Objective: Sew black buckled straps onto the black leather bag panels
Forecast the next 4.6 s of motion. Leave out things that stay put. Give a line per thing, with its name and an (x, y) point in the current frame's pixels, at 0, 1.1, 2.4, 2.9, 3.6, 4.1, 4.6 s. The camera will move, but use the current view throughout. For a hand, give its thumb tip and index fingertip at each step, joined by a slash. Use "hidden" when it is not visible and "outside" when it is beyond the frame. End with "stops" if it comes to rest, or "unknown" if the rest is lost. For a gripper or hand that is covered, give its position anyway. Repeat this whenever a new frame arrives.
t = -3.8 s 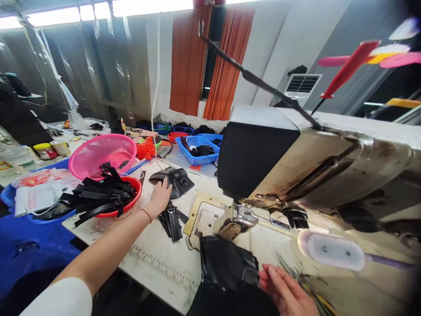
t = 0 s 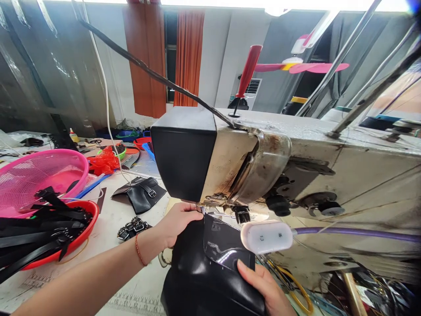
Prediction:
black leather bag panel: (212, 263) (211, 260) (211, 255) (205, 253) (211, 237) (213, 233) (210, 230)
left hand: (206, 217)/(205, 215) (205, 215)/(207, 214) (206, 223)/(206, 209) (201, 217)/(203, 209) (206, 266)/(210, 228) (197, 261)/(206, 226) (141, 244)/(147, 246)
right hand: (239, 251)/(227, 259) (238, 241)/(231, 234) (230, 234)/(226, 230) (224, 233)/(220, 224) (209, 237)/(205, 230) (245, 224)/(241, 219) unknown

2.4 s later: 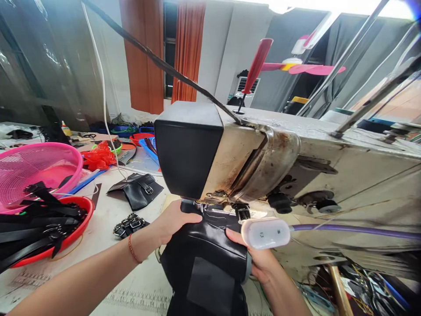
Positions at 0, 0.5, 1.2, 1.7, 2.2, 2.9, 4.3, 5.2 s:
black leather bag panel: (208, 252) (202, 250) (208, 234) (210, 230) (207, 227) (208, 231) (207, 234) (206, 228)
black buckled strap: hidden hidden hidden hidden (138, 242) (195, 214) (197, 208) hidden
left hand: (204, 220)/(205, 207) (199, 215)/(201, 207) (204, 263)/(208, 226) (195, 258)/(205, 223) (137, 241)/(144, 243) (195, 217)/(196, 215) (200, 210)/(202, 209) unknown
right hand: (228, 231)/(223, 228) (222, 230)/(218, 221) (207, 234)/(203, 227) (243, 222)/(238, 217) unknown

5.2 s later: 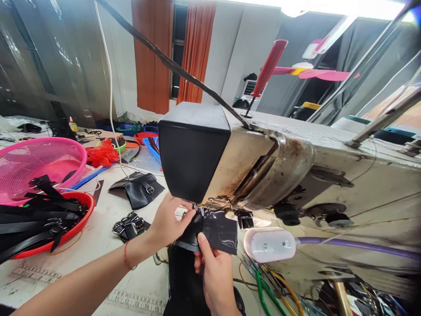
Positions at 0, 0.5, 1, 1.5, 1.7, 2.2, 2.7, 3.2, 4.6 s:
black leather bag panel: (205, 231) (205, 225) (206, 222) (206, 217) (206, 214) (193, 209) (184, 206) (169, 229) (180, 241)
right hand: (200, 231)/(195, 253) (200, 227)/(201, 234) (199, 229)/(199, 237) (203, 221)/(201, 231) (206, 223)/(203, 227) (233, 228)/(237, 229) (221, 238)/(217, 234) (188, 238)/(189, 262) (198, 223)/(193, 231)

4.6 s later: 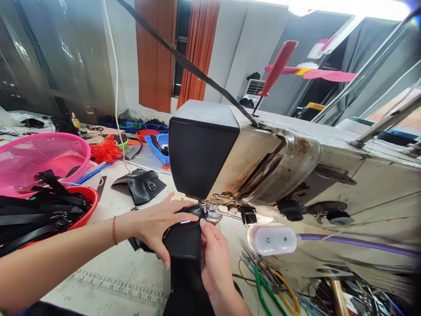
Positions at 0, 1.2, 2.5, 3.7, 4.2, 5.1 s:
black leather bag panel: (182, 237) (187, 255) (215, 254) (216, 248) (215, 242) (210, 234)
left hand: (168, 271)/(197, 219) (185, 244)/(201, 215) (201, 223)/(197, 206) (186, 262)/(211, 233) (190, 238)/(211, 225) (192, 211)/(204, 215)
right hand: (201, 220)/(196, 227) (205, 236)/(205, 227) unknown

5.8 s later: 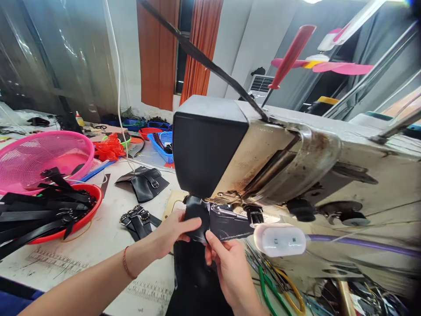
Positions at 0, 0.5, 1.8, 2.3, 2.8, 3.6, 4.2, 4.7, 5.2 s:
black leather bag panel: (212, 221) (209, 213) (151, 169) (144, 182) stops
black leather bag panel: hidden hidden (203, 265) (202, 270) (208, 281) (216, 259) (216, 257) (216, 252) (213, 249)
left hand: (201, 220)/(199, 224) (206, 222)/(202, 218) (155, 180)/(150, 179) (199, 258)/(186, 243) (197, 246)/(200, 231) (211, 215)/(208, 207) (213, 218)/(208, 208) (213, 222)/(210, 205) (210, 218)/(207, 198)

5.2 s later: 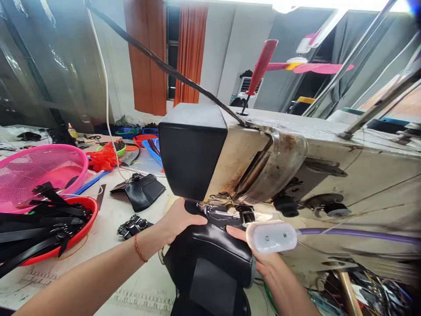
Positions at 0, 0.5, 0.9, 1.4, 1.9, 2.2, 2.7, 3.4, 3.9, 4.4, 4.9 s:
black leather bag panel: (212, 252) (208, 245) (210, 233) (212, 234) (209, 228) (209, 230) (209, 231) (212, 234) (212, 234) (211, 233) (210, 229)
black buckled strap: hidden hidden hidden hidden hidden (149, 237) (146, 239) (197, 212) (199, 211) (199, 209) hidden
left hand: (207, 221)/(203, 201) (200, 214)/(197, 207) (207, 265)/(213, 230) (187, 254)/(209, 228) (149, 218)/(154, 220) (145, 241)/(150, 237) (144, 245)/(149, 236) (203, 224)/(205, 217) (202, 220)/(205, 216) (200, 219)/(204, 216) (197, 213)/(201, 212)

